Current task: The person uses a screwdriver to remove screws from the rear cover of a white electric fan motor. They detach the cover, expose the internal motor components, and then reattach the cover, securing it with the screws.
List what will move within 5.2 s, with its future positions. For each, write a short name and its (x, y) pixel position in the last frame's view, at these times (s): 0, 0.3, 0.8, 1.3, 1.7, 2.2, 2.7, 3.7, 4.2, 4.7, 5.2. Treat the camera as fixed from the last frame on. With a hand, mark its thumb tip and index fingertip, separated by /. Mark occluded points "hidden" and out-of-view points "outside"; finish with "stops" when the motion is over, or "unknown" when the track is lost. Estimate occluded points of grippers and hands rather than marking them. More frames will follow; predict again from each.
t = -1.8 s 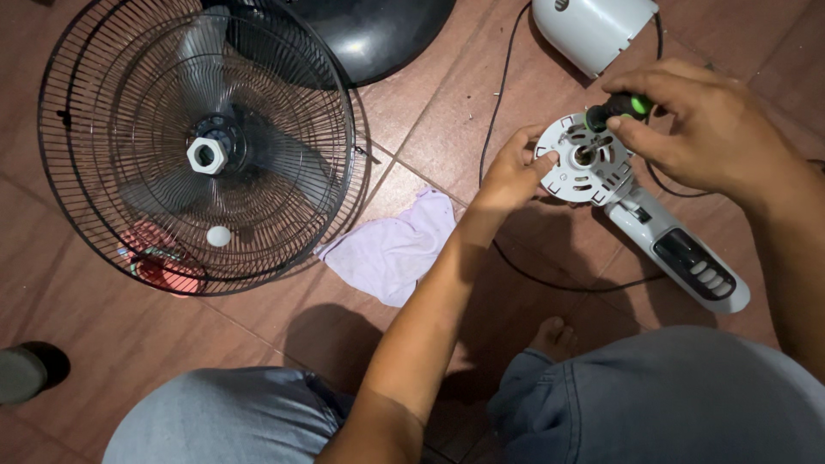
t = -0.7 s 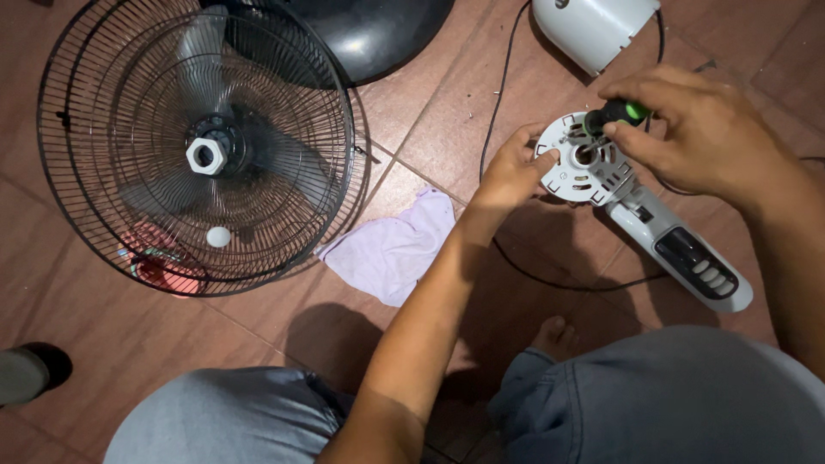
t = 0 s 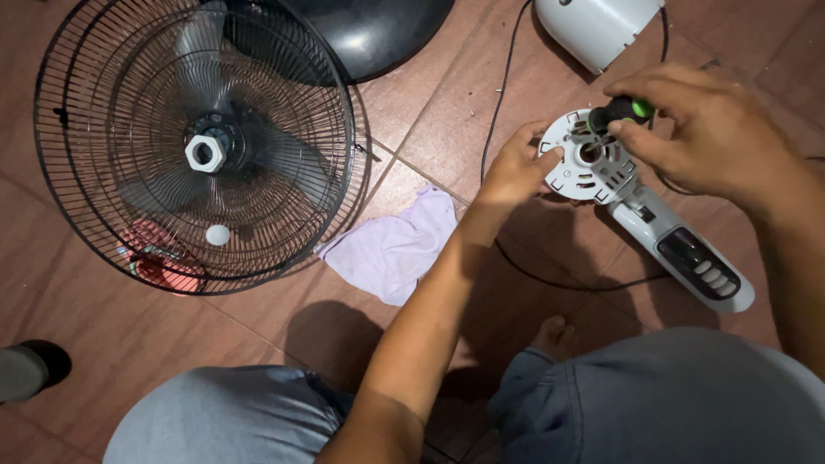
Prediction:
black and green screwdriver: (614, 113) (615, 114) (612, 118) (610, 119) (602, 124) (603, 122) (598, 125) (631, 108) (706, 120) (706, 134) (715, 137)
fan motor with white control column: (659, 233) (658, 234) (661, 234) (660, 234) (660, 234) (661, 234) (661, 235) (664, 237) (678, 241) (693, 246) (692, 243)
right hand: (619, 131)/(616, 90) (622, 131)/(621, 93) (614, 135)/(610, 98) (612, 133)/(609, 95) (606, 140)/(603, 107) (609, 142)/(602, 107) (603, 145)/(595, 110) (643, 131)/(641, 89) (720, 131)/(737, 101) (714, 144)/(733, 105) (725, 147)/(742, 116)

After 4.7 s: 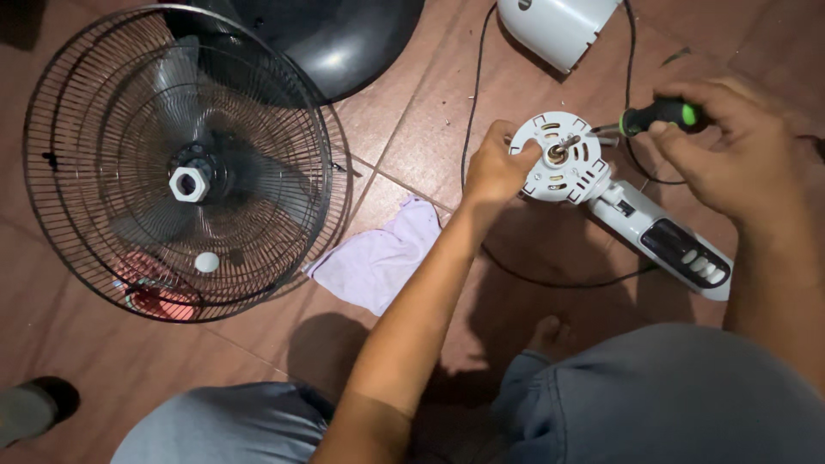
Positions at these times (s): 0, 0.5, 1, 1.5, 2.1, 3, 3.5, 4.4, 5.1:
black and green screwdriver: (646, 119) (655, 121) (668, 122) (660, 121) (681, 118) (742, 87) (757, 86) (721, 98) (627, 104)
round white slotted motor cover: (556, 156) (552, 152) (551, 154) (551, 146) (566, 133) (509, 64) (568, 136) (554, 143) (555, 150)
left hand: (536, 142)/(520, 136) (529, 138)/(519, 135) (529, 139)/(519, 132) (528, 131)/(519, 126) (544, 115)/(531, 110) (475, 54)/(474, 57) (541, 122)/(537, 113) (534, 127)/(519, 115) (530, 138)/(523, 124)
right hand: (654, 127)/(666, 88) (666, 129)/(676, 98) (676, 130)/(692, 93) (672, 132)/(687, 96) (694, 127)/(709, 91) (786, 111)/(768, 111) (779, 113)/(781, 89) (742, 119)/(764, 82) (638, 110)/(649, 73)

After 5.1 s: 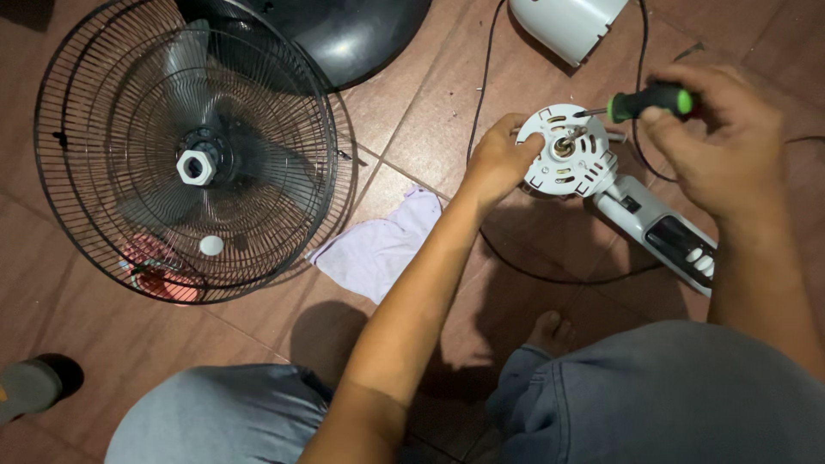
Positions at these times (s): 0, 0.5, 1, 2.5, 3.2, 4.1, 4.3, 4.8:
black and green screwdriver: (637, 103) (587, 105) (566, 112) (558, 116) (576, 105) (581, 101) (579, 102) (577, 106)
fan motor with white control column: (647, 223) (642, 219) (635, 216) (631, 217) (632, 217) stops
left hand: (538, 137)/(532, 123) (538, 150)/(535, 120) (535, 144)/(535, 118) (535, 143)/(532, 116) (536, 146)/(524, 106) stops
right hand: (648, 108)/(661, 71) (590, 120)/(586, 75) (575, 127)/(563, 90) (570, 130)/(557, 96) (585, 122)/(578, 81) (590, 116)/(586, 76) (587, 118)/(586, 78) (588, 125)/(582, 85)

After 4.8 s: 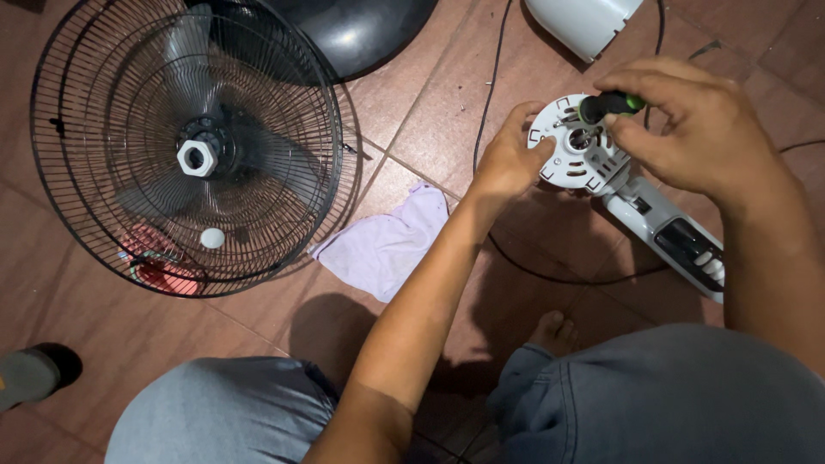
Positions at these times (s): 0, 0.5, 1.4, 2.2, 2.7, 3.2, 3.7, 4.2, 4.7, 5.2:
black and green screwdriver: (603, 106) (599, 110) (569, 120) (576, 96) (577, 93) (561, 106) (564, 109) (567, 111) (560, 115) hidden
right hand: (613, 125)/(610, 84) (604, 126)/(602, 89) (573, 140)/(565, 98) (561, 111)/(577, 81) (560, 108)/(597, 86) (556, 116)/(555, 74) (521, 121)/(546, 98) (569, 126)/(563, 93) (554, 138)/(547, 91) (544, 109)/(566, 92)

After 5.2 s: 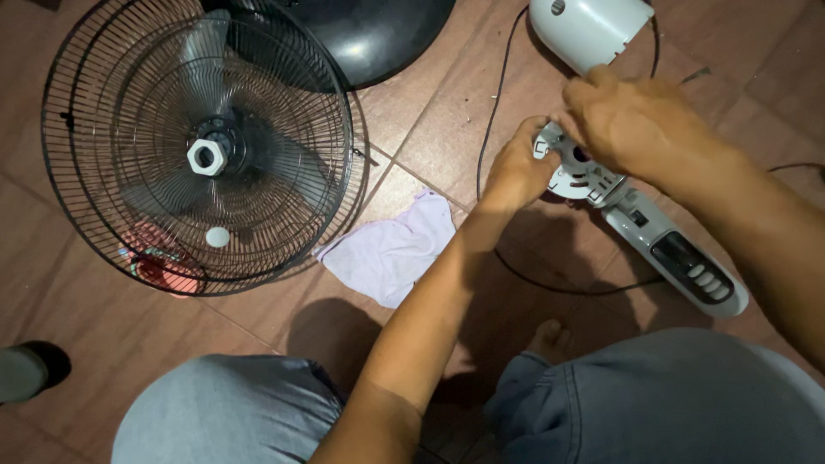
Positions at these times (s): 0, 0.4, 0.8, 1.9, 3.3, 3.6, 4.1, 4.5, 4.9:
black and green screwdriver: hidden hidden hidden (609, 183) (572, 167) (565, 161) (563, 148) (552, 141) (548, 158)
round white slotted motor cover: (576, 164) (573, 168) (576, 177) (584, 160) (558, 153) (556, 154) (554, 150) stops
fan motor with white control column: (652, 236) (651, 236) (631, 251) (637, 245) (626, 241) (621, 243) stops
left hand: (556, 155)/(543, 119) (554, 156)/(543, 117) (555, 155)/(546, 126) (562, 169)/(552, 151) (534, 172)/(524, 150) stops
right hand: (555, 120)/(577, 105) (550, 138)/(576, 114) (561, 126)/(590, 114) (611, 188)/(608, 172) (572, 183)/(573, 149) (573, 187)/(564, 159) (585, 182)/(547, 152) (536, 170)/(546, 150) (544, 173)/(554, 138)

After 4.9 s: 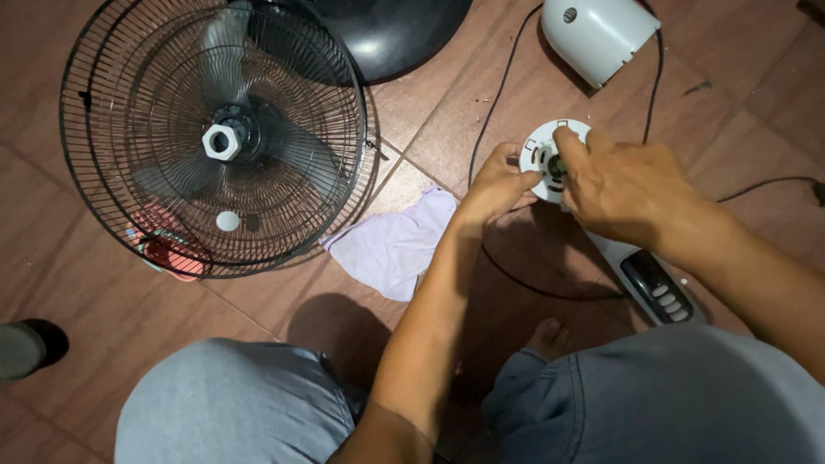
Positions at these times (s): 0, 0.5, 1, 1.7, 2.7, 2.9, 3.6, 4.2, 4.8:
left hand: (538, 174)/(529, 152) (541, 171)/(530, 150) (538, 181)/(533, 152) (537, 169)/(529, 153) (546, 181)/(545, 153) (533, 178)/(547, 151) (536, 184)/(545, 151) (511, 166)/(501, 135) (546, 174)/(540, 162)
right hand: (554, 180)/(566, 147) (529, 182)/(554, 157) (593, 188)/(553, 149) (546, 177)/(561, 148) (558, 154)/(598, 145) (551, 177)/(595, 150) (545, 178)/(573, 147) (559, 179)/(570, 150) (573, 196)/(551, 160)

